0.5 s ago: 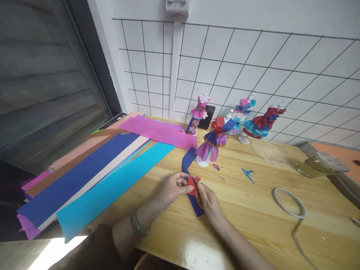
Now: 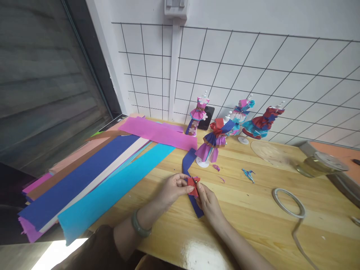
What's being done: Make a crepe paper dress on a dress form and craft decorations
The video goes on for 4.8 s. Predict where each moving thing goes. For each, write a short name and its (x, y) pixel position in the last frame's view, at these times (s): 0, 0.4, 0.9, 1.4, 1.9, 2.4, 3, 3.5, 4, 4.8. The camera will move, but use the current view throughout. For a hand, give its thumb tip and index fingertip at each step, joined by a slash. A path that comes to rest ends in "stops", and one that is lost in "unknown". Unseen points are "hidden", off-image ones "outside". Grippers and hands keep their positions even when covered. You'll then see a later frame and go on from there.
left hand: (195, 188)/(192, 179) (196, 189)/(191, 180) (196, 189)/(192, 182) (196, 189)/(192, 182) (196, 190)/(193, 183) (195, 189)/(193, 182) (194, 185)/(193, 189) (195, 187)/(192, 190) stops

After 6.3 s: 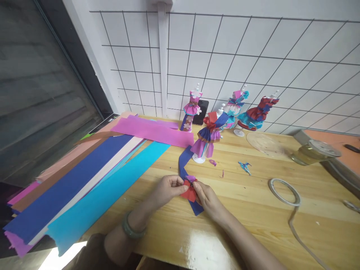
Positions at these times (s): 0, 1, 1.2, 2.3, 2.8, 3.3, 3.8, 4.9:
folded red and pink crepe paper: (190, 191) (189, 190) (188, 190) (185, 192) (185, 193) (185, 192) (184, 190) (183, 189)
left hand: (189, 186)/(185, 191) (188, 185)/(185, 182) (188, 185)/(187, 185) (187, 185)/(185, 188) (187, 186)/(185, 189) (187, 186)/(187, 186) (188, 186)/(185, 190) (187, 187)/(186, 190)

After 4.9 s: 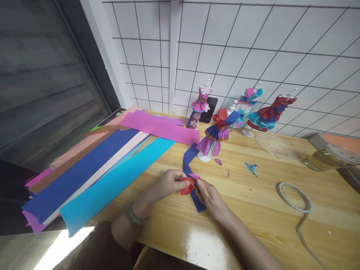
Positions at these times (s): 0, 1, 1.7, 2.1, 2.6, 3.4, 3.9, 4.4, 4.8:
folded red and pink crepe paper: (187, 185) (186, 182) (187, 182) (186, 180) (187, 177) stops

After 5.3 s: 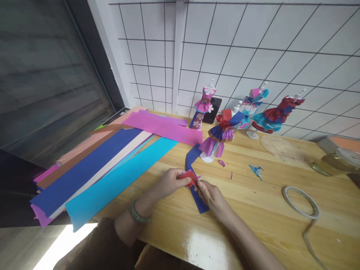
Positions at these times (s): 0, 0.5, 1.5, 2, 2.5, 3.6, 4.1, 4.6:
left hand: (192, 179)/(192, 183) (193, 179)/(192, 182) (190, 173)/(190, 177) (191, 173)/(190, 177) (190, 173)/(188, 176) (193, 182)/(192, 170) stops

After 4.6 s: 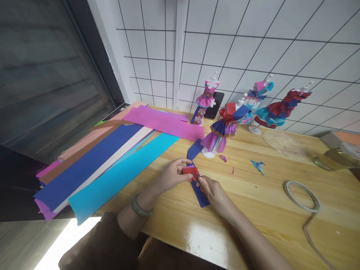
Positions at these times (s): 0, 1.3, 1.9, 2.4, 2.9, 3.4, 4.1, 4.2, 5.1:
folded red and pink crepe paper: (191, 173) (194, 174) (192, 176) (193, 177) (195, 178) stops
left hand: (194, 176)/(193, 163) (197, 176)/(200, 177) (195, 174)/(197, 175) (197, 175)/(197, 178) (199, 176)/(197, 180) (200, 179)/(196, 178) (198, 178)/(194, 179) stops

